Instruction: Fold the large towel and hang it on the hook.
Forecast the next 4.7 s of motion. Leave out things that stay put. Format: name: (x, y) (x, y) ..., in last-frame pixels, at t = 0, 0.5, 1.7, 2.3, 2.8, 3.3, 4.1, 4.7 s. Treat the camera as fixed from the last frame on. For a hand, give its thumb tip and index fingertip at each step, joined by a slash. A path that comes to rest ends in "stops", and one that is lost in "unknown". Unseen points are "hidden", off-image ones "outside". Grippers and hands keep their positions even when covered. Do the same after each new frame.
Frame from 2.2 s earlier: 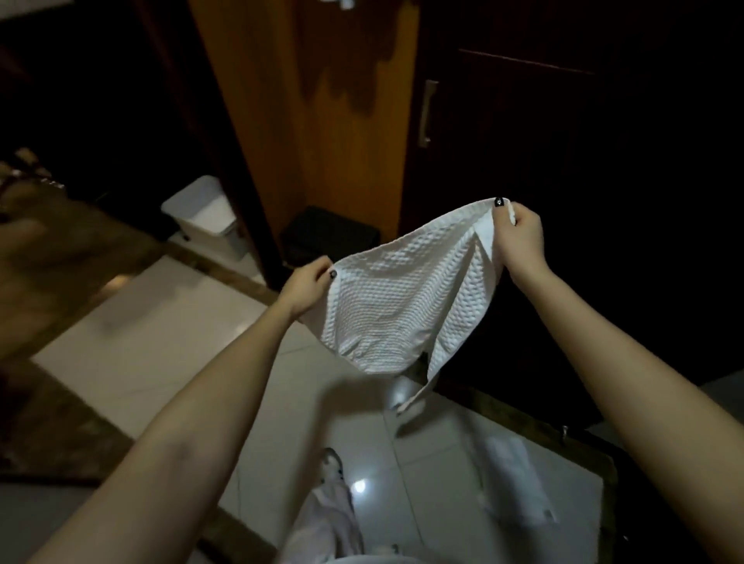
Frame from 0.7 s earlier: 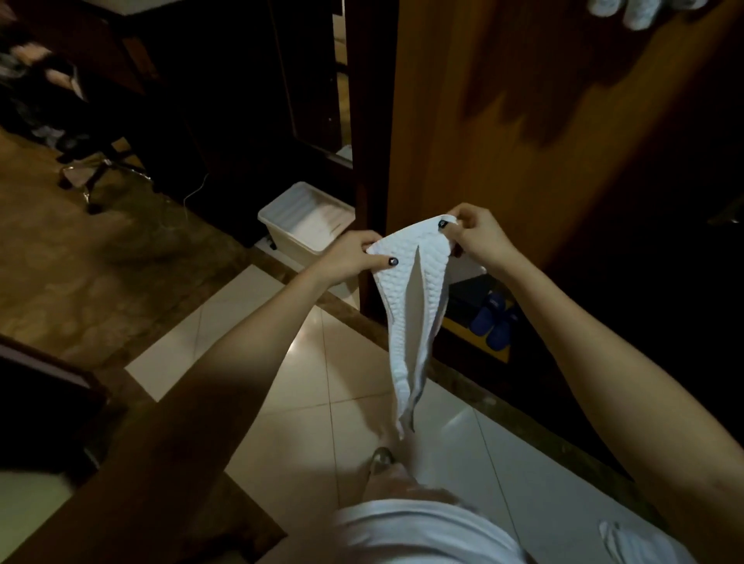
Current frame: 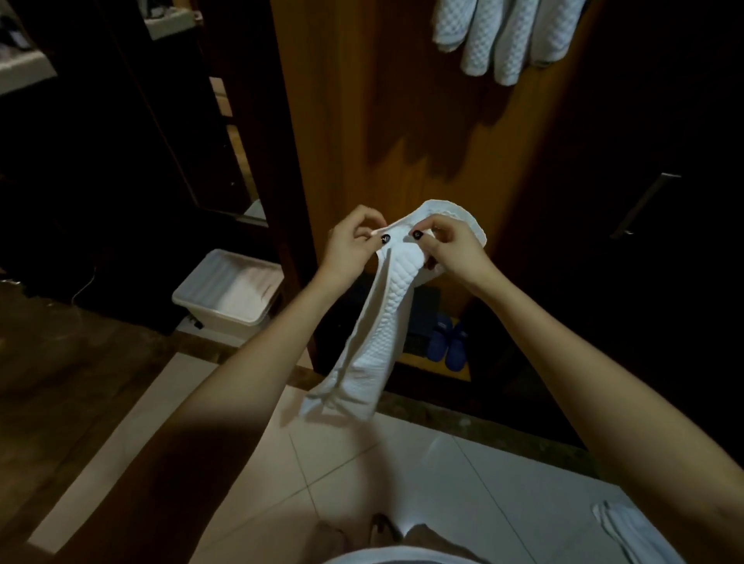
large white quilted towel: (386, 305) (388, 325) (346, 270) (398, 221) (400, 221) (379, 248) (392, 238) (423, 201)
left hand: (385, 238)/(386, 228) (410, 244)/(410, 232) (348, 155)/(342, 152) (332, 114)/(331, 110) (394, 112)/(396, 103) (419, 92)/(422, 82) (410, 98)/(414, 71) (372, 51)/(384, 36)
right hand: (419, 232)/(411, 233) (426, 214)/(423, 218) (448, 229)/(445, 233) (485, 122)/(491, 116) (460, 152)/(456, 148) (411, 100)/(422, 97) (457, 135)/(467, 141) (466, 43)/(489, 43)

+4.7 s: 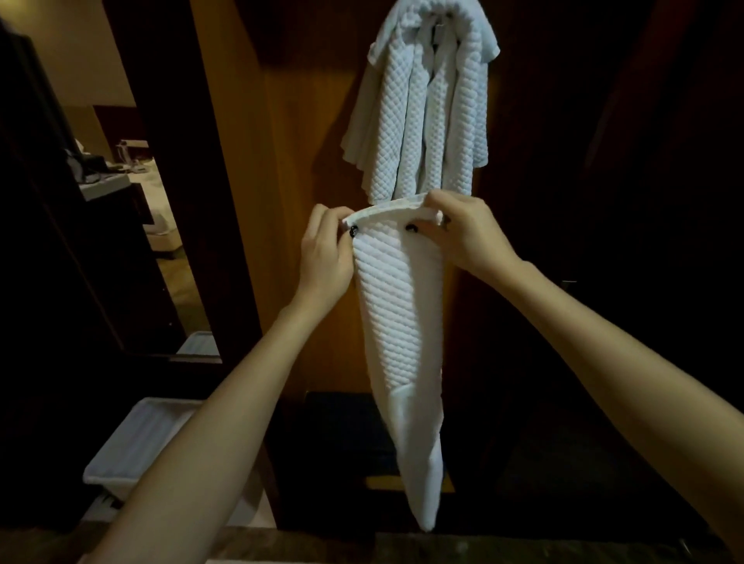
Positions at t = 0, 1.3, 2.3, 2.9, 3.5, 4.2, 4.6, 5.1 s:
large white quilted towel: (405, 343) (396, 340) (431, 313) (432, 314) (429, 294) (410, 407) (414, 369) (433, 349)
left hand: (341, 232)/(348, 221) (373, 171)/(364, 167) (394, 301)/(393, 265) (419, 334)/(398, 326) (407, 363)/(391, 357) (432, 319)/(421, 299) (421, 294)/(409, 282) (402, 333)/(398, 344)
right hand: (416, 225)/(433, 224) (430, 207)/(429, 195) (478, 142)/(473, 134) (456, 156)/(461, 143) (482, 133)/(487, 124) (478, 295)/(455, 301) (439, 311)/(454, 278) (489, 239)/(486, 218)

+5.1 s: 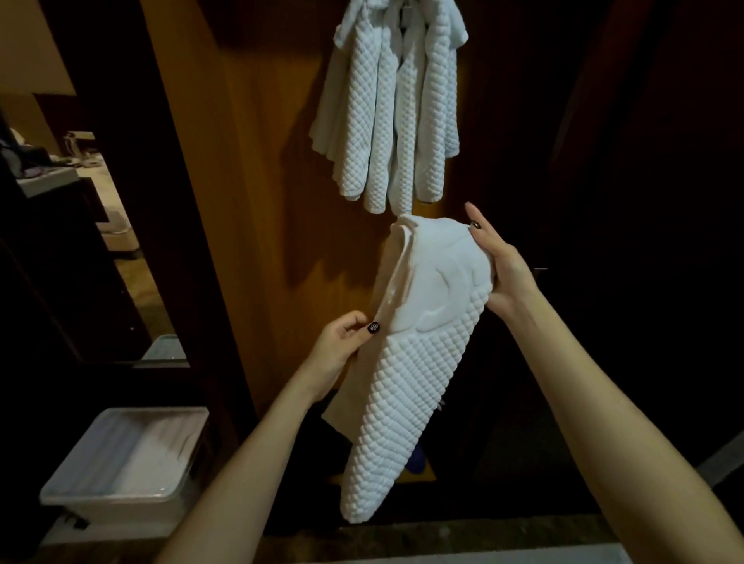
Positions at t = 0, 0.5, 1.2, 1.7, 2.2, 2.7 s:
large white quilted towel: (413, 343) (408, 335) (421, 325) (414, 314) (420, 251) (430, 88)
left hand: (380, 328)/(377, 340) (380, 316)/(380, 308) (378, 336)/(383, 334) (385, 347)/(377, 341) (349, 269)/(343, 274) (348, 76)/(334, 97)
right hand: (465, 228)/(462, 207) (468, 214)/(466, 198) (472, 202)/(470, 186) (476, 197)/(493, 176) (509, 185)/(534, 137) (542, 38)/(564, 14)

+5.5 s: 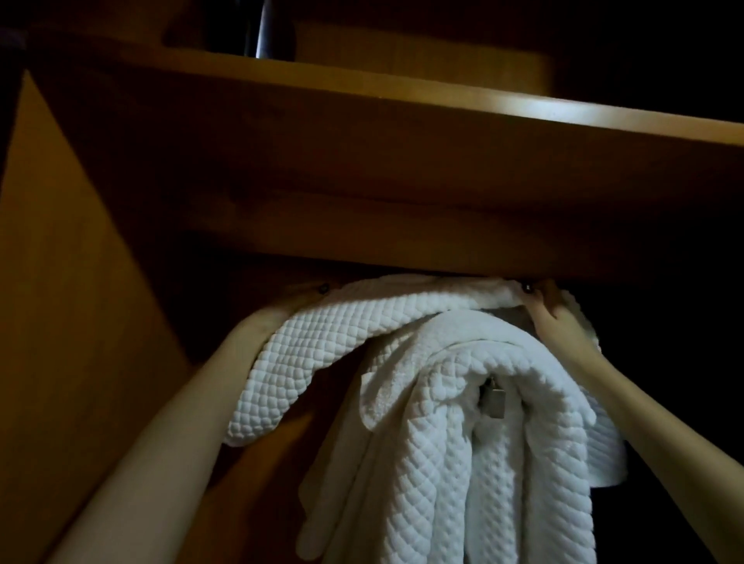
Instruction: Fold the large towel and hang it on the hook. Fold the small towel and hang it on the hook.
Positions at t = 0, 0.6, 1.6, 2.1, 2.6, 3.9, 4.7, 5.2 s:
large white quilted towel: (384, 302) (380, 329) (438, 302) (449, 296) (464, 306) hidden hidden hidden
right hand: (520, 285)/(520, 276) (551, 323)/(521, 326) (577, 345)/(559, 334) (580, 463)/(573, 444) (570, 488)/(544, 478) unknown

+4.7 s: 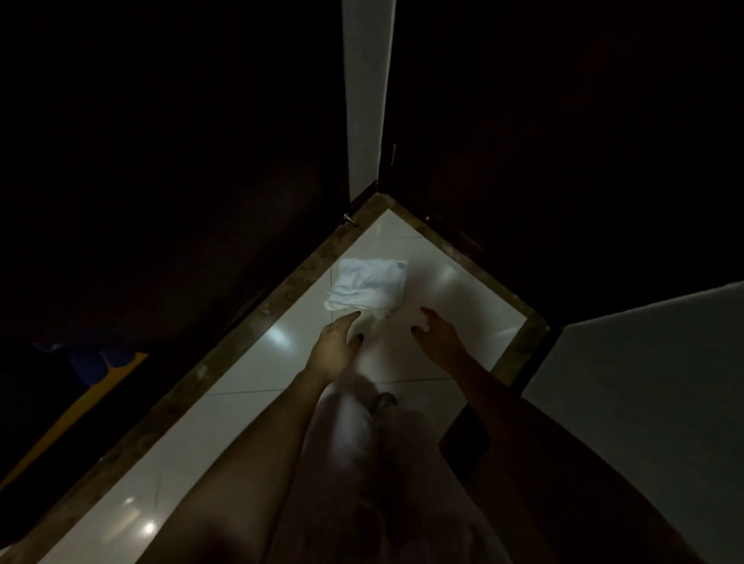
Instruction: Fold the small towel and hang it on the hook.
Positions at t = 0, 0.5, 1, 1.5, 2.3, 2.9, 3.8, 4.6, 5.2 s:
small smooth white towel: (367, 285) (367, 285) (372, 285) (368, 276) (325, 131) (110, 192) hidden hidden hidden
left hand: (358, 337)/(358, 315) (366, 261)/(366, 248) (351, 268)/(341, 263) (347, 253)/(346, 257) (227, 98)/(240, 120) outside unknown
right hand: (413, 328)/(422, 310) (406, 258)/(412, 255) (394, 267)/(397, 262) (390, 252)/(390, 254) (389, 80)/(403, 72) outside unknown

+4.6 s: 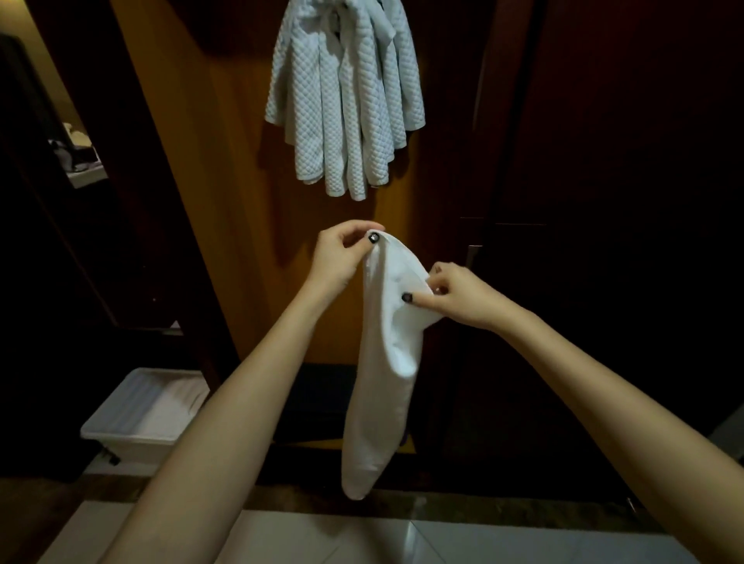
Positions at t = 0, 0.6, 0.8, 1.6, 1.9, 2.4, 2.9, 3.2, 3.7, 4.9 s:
small smooth white towel: (386, 361) (376, 364) (391, 365) (383, 346) (384, 341) (397, 335) (388, 323) (400, 314) (398, 314) (362, 359)
left hand: (375, 236)/(384, 227) (318, 235)/(328, 228) (332, 244)/(337, 242) (381, 217)/(382, 208) (378, 203)/(382, 193) (387, 216)/(384, 185) (357, 190)/(368, 176) (383, 179)/(385, 157) (383, 143)/(380, 123) (347, 323)/(352, 329)
right hand: (404, 295)/(430, 311) (411, 239)/(425, 238) (416, 238)/(425, 248) (389, 228)/(397, 223) (380, 211)/(393, 211) (381, 196)/(404, 206) (404, 185)/(420, 188) (425, 151)/(426, 115) (395, 231)/(384, 205) (372, 281)/(365, 258)

